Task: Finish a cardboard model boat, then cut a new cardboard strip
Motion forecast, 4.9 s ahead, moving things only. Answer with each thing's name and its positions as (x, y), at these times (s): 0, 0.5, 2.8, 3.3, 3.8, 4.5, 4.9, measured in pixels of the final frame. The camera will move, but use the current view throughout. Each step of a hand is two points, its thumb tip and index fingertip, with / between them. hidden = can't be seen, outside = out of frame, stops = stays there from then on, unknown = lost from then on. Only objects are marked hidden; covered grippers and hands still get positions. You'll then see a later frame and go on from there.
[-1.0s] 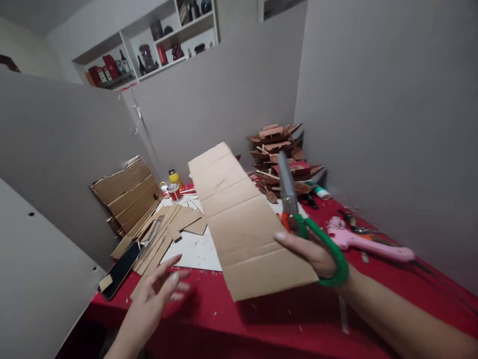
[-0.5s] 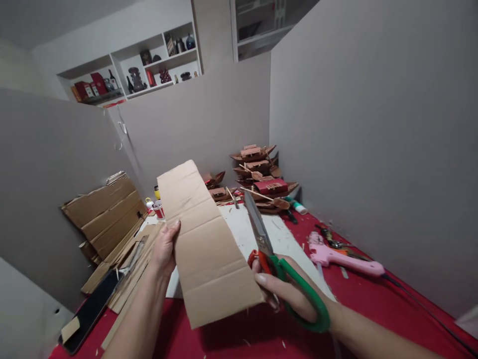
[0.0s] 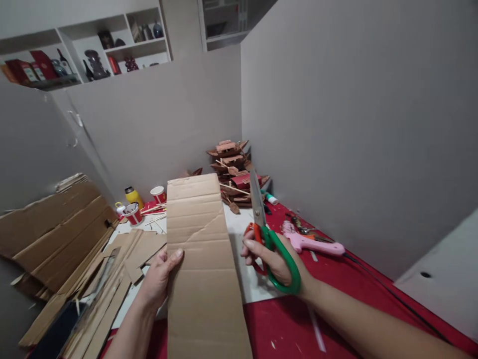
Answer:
rectangular brown cardboard sheet: (202, 257) (221, 261) (193, 243) (186, 231) (177, 239) (147, 236) (139, 233)
green and orange handled scissors: (263, 231) (262, 231) (302, 203) (278, 226) (257, 249) (269, 233) (243, 238)
left hand: (183, 251)/(188, 240) (201, 257)/(206, 252) unknown
right hand: (244, 240)/(244, 243) (246, 243)/(247, 249) (276, 203)/(278, 201) (252, 232)/(250, 234) (236, 260)/(239, 270) (248, 235)/(246, 248) (233, 249)/(242, 262)

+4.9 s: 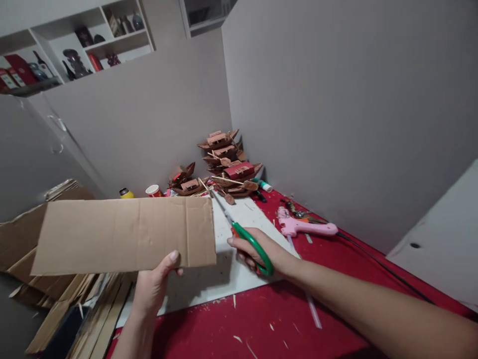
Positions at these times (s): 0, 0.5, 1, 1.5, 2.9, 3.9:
rectangular brown cardboard sheet: (131, 235) (131, 233) (140, 231) (167, 236) (227, 238) (224, 266)
green and orange handled scissors: (237, 229) (224, 271) (216, 291) (219, 299) hidden hidden
left hand: (175, 253)/(174, 260) (176, 253)/(171, 260) (183, 252)/(179, 262) (198, 259)/(195, 278) unknown
right hand: (228, 241)/(237, 253) (231, 277)/(226, 267) (228, 301)/(226, 292) (221, 271)/(219, 279) (260, 190)/(253, 187) (228, 241)/(219, 243)

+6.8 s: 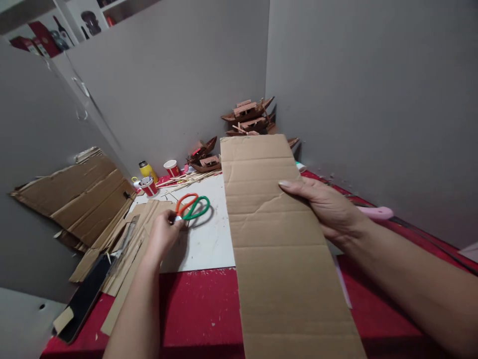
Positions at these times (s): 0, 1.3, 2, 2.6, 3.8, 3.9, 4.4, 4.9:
rectangular brown cardboard sheet: (278, 229) (251, 244) (268, 240) (275, 240) (276, 238) (275, 239) (279, 234) (278, 242)
green and orange handled scissors: (181, 216) (232, 198) stops
left hand: (183, 220)/(181, 219) (205, 200)/(204, 201) (204, 184)/(205, 188) (181, 178)/(184, 183) (202, 188)/(199, 181) (200, 192)/(198, 187) (202, 185)/(189, 171) (217, 195)/(205, 190)
right hand: (276, 188)/(265, 183) (263, 210)/(243, 208) (278, 202)/(262, 203) (277, 202)/(263, 203) (278, 182)/(267, 187) (276, 184)/(266, 186) (284, 177)/(272, 187) (288, 172)/(265, 188)

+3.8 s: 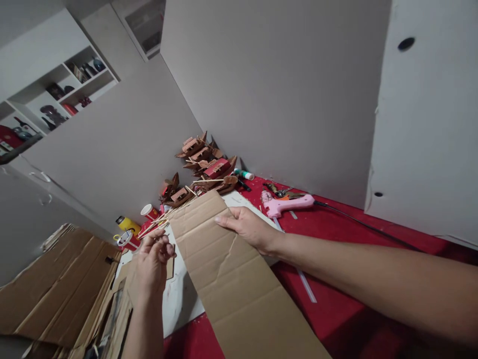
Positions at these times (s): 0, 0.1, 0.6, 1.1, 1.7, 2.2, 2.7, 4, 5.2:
rectangular brown cardboard sheet: (228, 271) (228, 272) (228, 267) (231, 274) (230, 278) (231, 280) (228, 276) (219, 270) (211, 254)
left hand: (165, 241)/(163, 233) (166, 244)/(163, 240) (165, 237)/(154, 226) (177, 244)/(170, 240) (170, 252)/(167, 248) (157, 249)/(153, 247) (182, 246)/(190, 242) (174, 245)/(180, 246) (190, 250)/(192, 243)
right hand: (212, 221)/(213, 223) (212, 222)/(212, 221) (214, 216)/(215, 222) (218, 209)/(211, 225) (219, 213)/(207, 220) (218, 216)/(209, 219) (216, 215)/(211, 220) (211, 239)/(211, 242) (209, 229)/(206, 230)

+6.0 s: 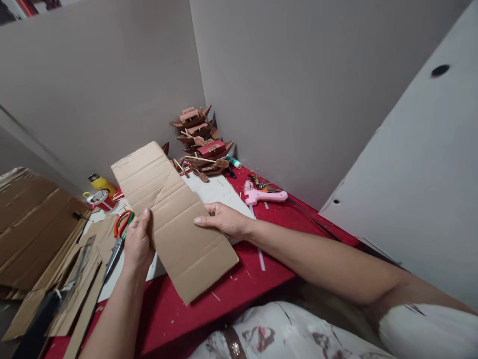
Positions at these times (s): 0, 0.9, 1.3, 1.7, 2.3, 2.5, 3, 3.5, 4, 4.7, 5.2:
rectangular brown cardboard sheet: (170, 214) (154, 195) (164, 204) (177, 219) (181, 231) (181, 231) (182, 232) (182, 232) (182, 232) (183, 232) (149, 206)
green and orange handled scissors: (119, 241) (119, 241) (119, 241) (116, 240) (120, 241) (119, 240) (116, 227) (177, 243) (195, 218) (198, 201) (202, 196)
left hand: (154, 212)/(157, 210) (161, 218)/(158, 205) (167, 220)/(171, 213) (127, 227)/(118, 226) (129, 243)/(120, 235) (126, 242)/(120, 236) (123, 227)/(118, 219) (179, 251)/(185, 230) (118, 215)/(123, 211) (166, 221)/(164, 229) (137, 213)/(135, 207)
right hand: (195, 222)/(191, 222) (193, 212)/(187, 221) (193, 212)/(192, 220) (193, 217)/(190, 217) (193, 227)/(193, 206) (195, 229)/(192, 207) (200, 220)/(193, 206) (199, 237)/(189, 233) (202, 230)/(196, 221) (200, 220)/(202, 213) (195, 206)/(202, 207)

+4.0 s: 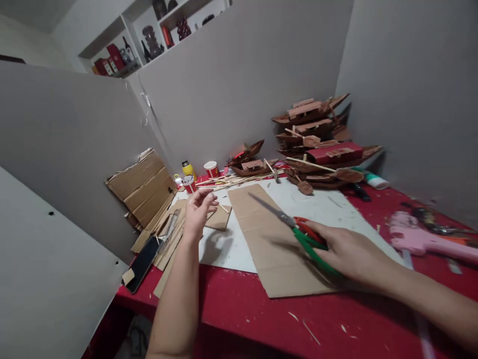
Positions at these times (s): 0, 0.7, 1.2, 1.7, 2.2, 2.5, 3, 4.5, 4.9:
rectangular brown cardboard sheet: (273, 237) (274, 234) (248, 195) (268, 204) (234, 188) (232, 189) (237, 192) (241, 202) (242, 203)
green and orange handled scissors: (295, 225) (311, 207) (323, 202) (350, 200) (320, 219) (317, 230) (316, 232) (321, 232) (321, 232)
left hand: (217, 194)/(216, 192) (253, 216)/(247, 222) (233, 197)/(227, 192) (260, 213)/(255, 208) (228, 201)/(225, 194) (227, 201)/(224, 192) (233, 202)/(231, 192) (234, 204)/(234, 195) (236, 204)/(231, 193)
right hand: (302, 243)/(291, 230) (304, 230)/(308, 223) (306, 212)/(310, 216) (313, 221)/(321, 216) (322, 231)/(303, 237) (324, 246)/(303, 251) (317, 242)/(307, 254) (302, 239)/(322, 267) (299, 238)/(303, 254)

